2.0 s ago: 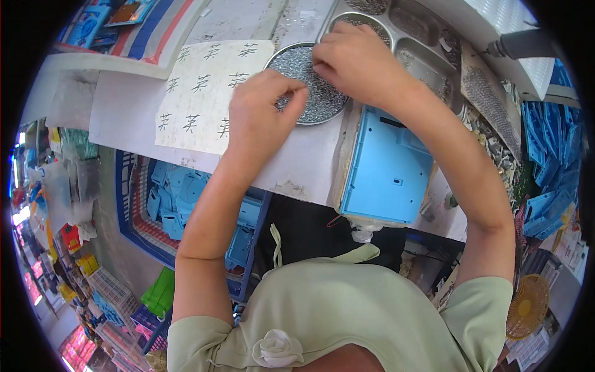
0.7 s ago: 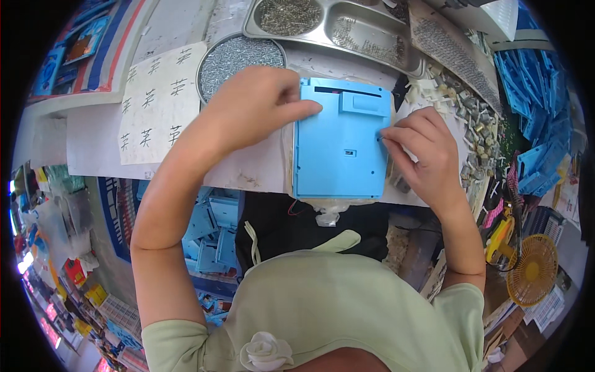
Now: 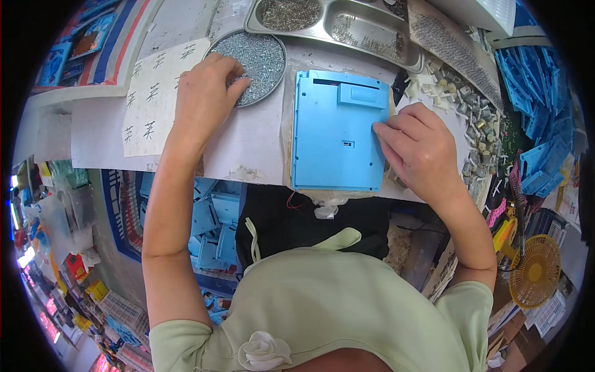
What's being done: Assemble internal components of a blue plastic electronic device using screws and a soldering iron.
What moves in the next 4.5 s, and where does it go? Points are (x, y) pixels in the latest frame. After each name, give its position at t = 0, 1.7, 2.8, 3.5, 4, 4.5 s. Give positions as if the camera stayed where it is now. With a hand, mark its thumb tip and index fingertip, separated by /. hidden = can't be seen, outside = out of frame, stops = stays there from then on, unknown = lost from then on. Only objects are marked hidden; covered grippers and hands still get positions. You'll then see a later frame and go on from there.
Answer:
gray electric screwdriver: hidden hidden (532, 230) (529, 230) (493, 229) (484, 238)
left hand: (242, 77)/(236, 73) (250, 82)/(246, 76) (361, 185)/(368, 181) (364, 187)/(370, 184) (341, 172)/(335, 167) (347, 173)/(345, 165)

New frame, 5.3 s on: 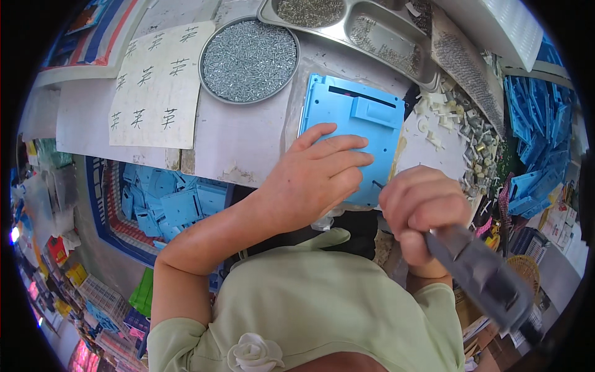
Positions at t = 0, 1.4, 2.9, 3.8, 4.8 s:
gray electric screwdriver: (470, 265) (537, 113) (470, 223) (501, 240) (448, 33)
left hand: (347, 188)/(355, 178) (348, 188)/(352, 179) (337, 174)/(337, 169) (341, 173)/(338, 164) (255, 58)/(246, 69)
right hand: (394, 244)/(418, 224) (498, 115)/(490, 74) (406, 232)/(417, 182) (443, 265)/(479, 202) (356, 27)/(363, 21)

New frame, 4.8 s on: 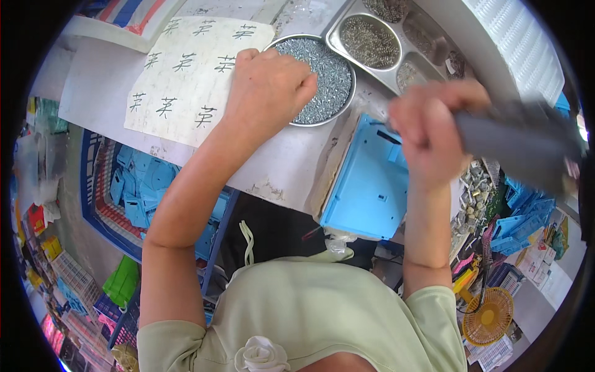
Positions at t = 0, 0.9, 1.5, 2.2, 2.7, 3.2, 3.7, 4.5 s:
closed blue plastic device: (370, 179) (370, 179) (370, 179) (370, 179) (370, 179) (370, 179) (370, 179) (299, 147)
gray electric screwdriver: (497, 139) (489, 275) (432, 269) (425, 326) (402, 325) (509, 249) (512, 255) (525, 301)
left hand: (309, 80)/(296, 88) (335, 186)/(333, 182) (309, 177)/(297, 174) (317, 202)/(335, 193) (297, 173)/(321, 157) (363, 211)/(384, 199) (364, 207)/(385, 197) (246, 147)/(225, 124)
right hand: (438, 109)/(442, 103) (454, 262)/(454, 212) (347, 231)/(366, 200) (388, 302)/(408, 256) (322, 268)/(342, 262) (482, 224)/(493, 200) (484, 223)/(497, 199) (508, 275)/(519, 254)

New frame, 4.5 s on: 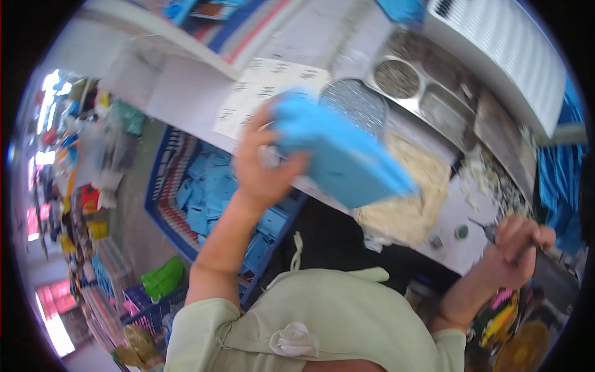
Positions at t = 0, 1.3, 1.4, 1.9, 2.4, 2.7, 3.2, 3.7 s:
gray electric screwdriver: (549, 270) (521, 108) stops
open blue casing with circuit board: hidden outside (330, 12) (405, 186) (400, 188) (400, 186) (402, 187) (400, 191)
left hand: (305, 149)/(292, 128) (252, 6)/(249, 8) (300, 45)/(296, 40) (358, 220)/(368, 214) (363, 226)/(377, 217) (375, 256)/(396, 247) (342, 247)/(340, 243) (355, 228)/(359, 220)
right hand: (530, 257)/(537, 232) (482, 184)/(478, 161) (466, 159)/(435, 147) (436, 192)/(449, 172) (433, 196)/(438, 190) (403, 261)/(406, 239) (361, 232)/(368, 217) (534, 129)/(533, 127)

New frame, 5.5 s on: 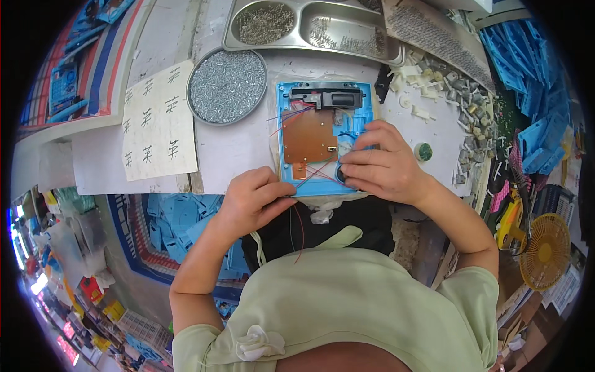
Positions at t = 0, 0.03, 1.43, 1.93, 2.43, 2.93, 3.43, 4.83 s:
white plastic button with stem: hidden hidden (451, 147) (388, 187) (396, 195) (409, 158) (351, 148) (357, 148)
small gray plastic button: (396, 176) (396, 176) (396, 176) (396, 176) (396, 176) (396, 176) hidden (430, 192)
left hand: (290, 203)/(289, 192) (291, 203)/(290, 192) (353, 38)/(353, 27) (344, 175)/(361, 180) (365, 171)/(368, 172) (355, 159)/(357, 150) (326, 146)/(325, 141) (358, 68)/(362, 65)
right hand: (350, 182)/(347, 170) (350, 183)/(346, 170) (444, 160)/(450, 138) (385, 202)/(388, 181) (393, 206)/(398, 182) (411, 170)/(411, 150) (370, 161)/(367, 145) (418, 202)/(425, 180)

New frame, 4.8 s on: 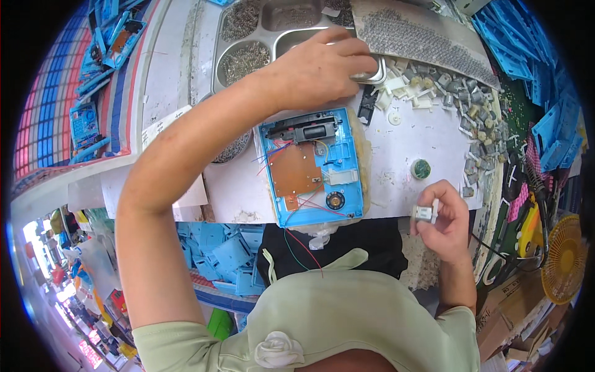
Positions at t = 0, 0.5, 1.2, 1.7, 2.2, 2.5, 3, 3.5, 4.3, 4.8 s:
small gray plastic button: (425, 213) (410, 225) (438, 203) (441, 216) (437, 226) (439, 209) (429, 162) hidden hidden hidden
left hand: (340, 92)/(344, 87) (347, 95)/(358, 88) (297, 83)/(309, 77) (293, 8)/(288, 8) (250, 69)/(248, 58) (283, 110)/(285, 99) (282, 151)/(286, 113) (312, 150)/(317, 112) (314, 156)/(317, 120) (208, 142)/(195, 114)
right hand: (413, 224)/(420, 200) (404, 240)/(406, 214) (446, 205)/(438, 191) (450, 222)/(437, 194) (447, 230)/(429, 210) (444, 208)/(428, 196) (436, 152)/(423, 152) (387, 131)/(380, 128) (394, 137)/(390, 134) (391, 135)/(391, 132)

